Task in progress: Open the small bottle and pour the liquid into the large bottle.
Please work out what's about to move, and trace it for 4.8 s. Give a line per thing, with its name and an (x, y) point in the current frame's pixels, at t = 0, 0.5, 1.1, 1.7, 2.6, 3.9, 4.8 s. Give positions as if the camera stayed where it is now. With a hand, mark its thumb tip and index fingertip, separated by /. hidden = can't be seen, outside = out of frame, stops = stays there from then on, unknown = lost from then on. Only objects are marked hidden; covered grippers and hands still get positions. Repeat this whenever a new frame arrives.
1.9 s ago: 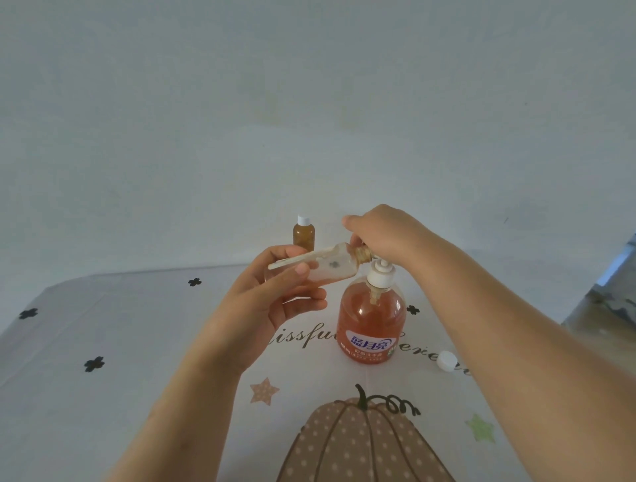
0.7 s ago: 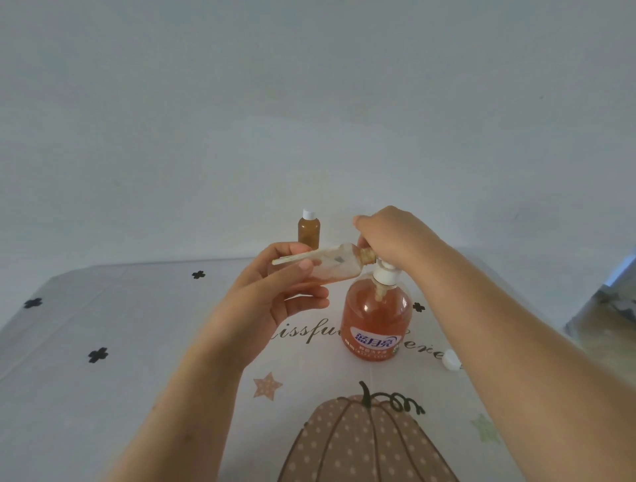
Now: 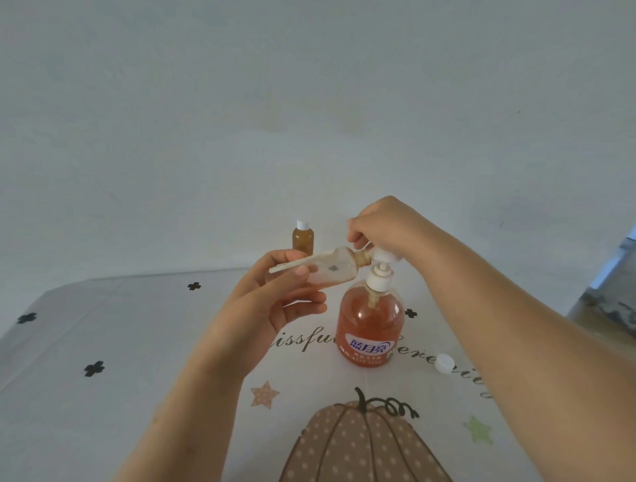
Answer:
left hand: (307, 273)/(310, 263) (306, 273)/(310, 265) (303, 275)/(305, 261) (306, 277)/(308, 265) (309, 284)/(305, 270) (318, 293)/(319, 272) (314, 293)/(317, 274)
right hand: (355, 227)/(349, 242) (361, 229)/(356, 243) (357, 230)/(354, 244) (358, 234)/(354, 250) (360, 228)/(359, 250) (358, 226)/(358, 246) (356, 236)/(355, 258)

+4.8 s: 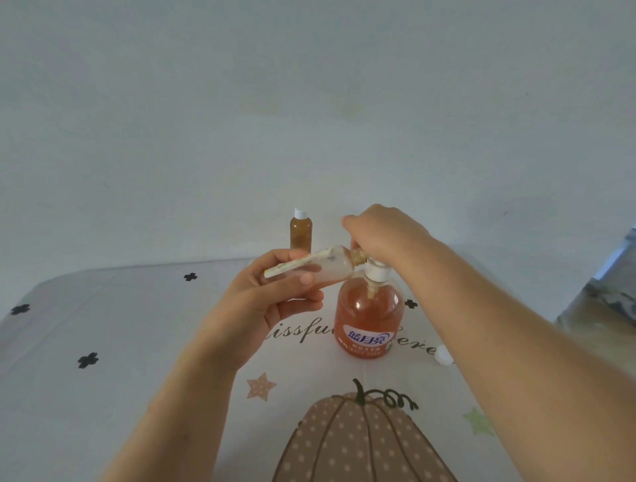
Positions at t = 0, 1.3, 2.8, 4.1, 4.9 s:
right hand: (355, 224)/(354, 246) (356, 220)/(354, 243) (353, 207)/(355, 233) (357, 218)/(356, 241) (356, 214)/(353, 234)

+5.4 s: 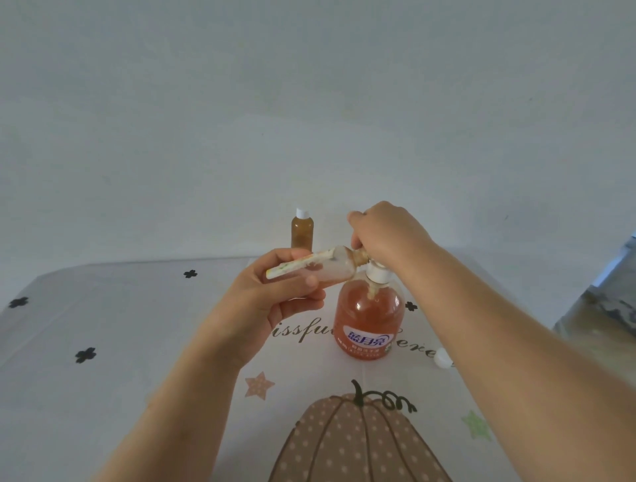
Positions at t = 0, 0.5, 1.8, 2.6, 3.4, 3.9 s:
right hand: (360, 217)/(356, 239) (358, 211)/(356, 232) (358, 218)/(357, 242) (360, 206)/(360, 231) (354, 205)/(358, 234) (356, 212)/(354, 238)

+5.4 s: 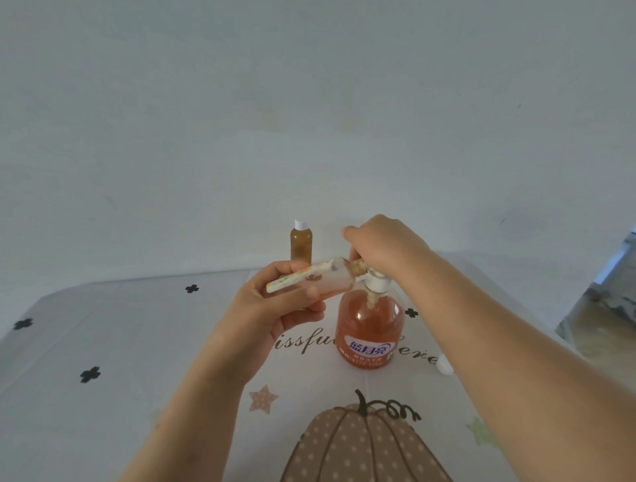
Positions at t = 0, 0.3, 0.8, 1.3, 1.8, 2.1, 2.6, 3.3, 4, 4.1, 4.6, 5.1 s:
right hand: (351, 232)/(352, 256) (355, 221)/(353, 240) (354, 223)/(350, 241) (360, 236)/(353, 252) (362, 228)/(354, 243) (361, 237)/(352, 248) (362, 232)/(355, 244) (361, 244)/(349, 253) (362, 238)/(352, 247) (359, 241)/(351, 250) (362, 233)/(352, 241) (354, 235)/(349, 248)

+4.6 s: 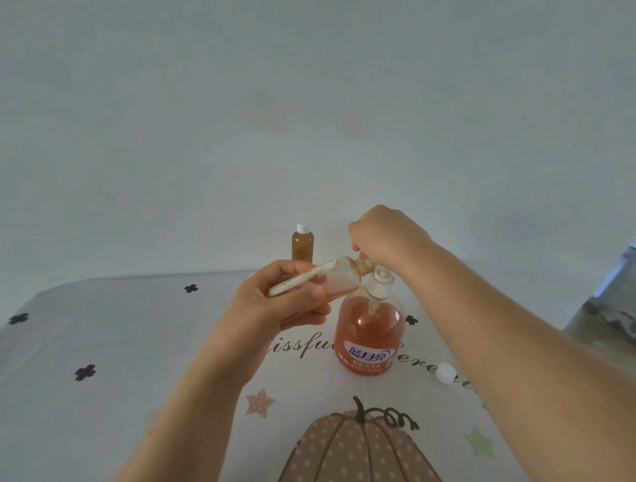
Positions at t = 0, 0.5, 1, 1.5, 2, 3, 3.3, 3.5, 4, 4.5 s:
right hand: (364, 238)/(354, 246) (356, 240)/(350, 253) (352, 231)/(353, 246) (353, 238)/(352, 255) (356, 235)/(356, 249) (354, 240)/(353, 252) (358, 234)/(356, 247) (358, 233)/(356, 247) (358, 241)/(354, 256) (358, 230)/(356, 248)

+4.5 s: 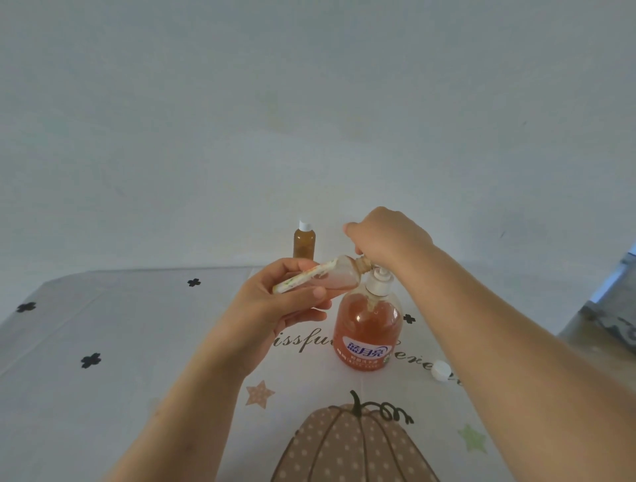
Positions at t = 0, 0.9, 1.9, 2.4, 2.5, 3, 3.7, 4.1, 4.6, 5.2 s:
small clear plastic bottle with label: (322, 278) (325, 285) stops
left hand: (324, 295)/(322, 273) (334, 309)/(336, 282) (338, 312)/(338, 286) (349, 306)/(343, 277) (345, 308)/(339, 277) (348, 312)/(340, 275) (333, 313)/(327, 271) (340, 308)/(326, 266) (336, 310)/(326, 271) (341, 307)/(325, 266)
right hand: (359, 230)/(357, 248) (362, 243)/(354, 254) (360, 243)/(353, 256) (362, 239)/(353, 251) (360, 243)/(350, 256) (359, 237)/(354, 251) (358, 249)/(347, 259) (359, 234)/(352, 248) (354, 247)/(346, 260) (357, 236)/(352, 250)

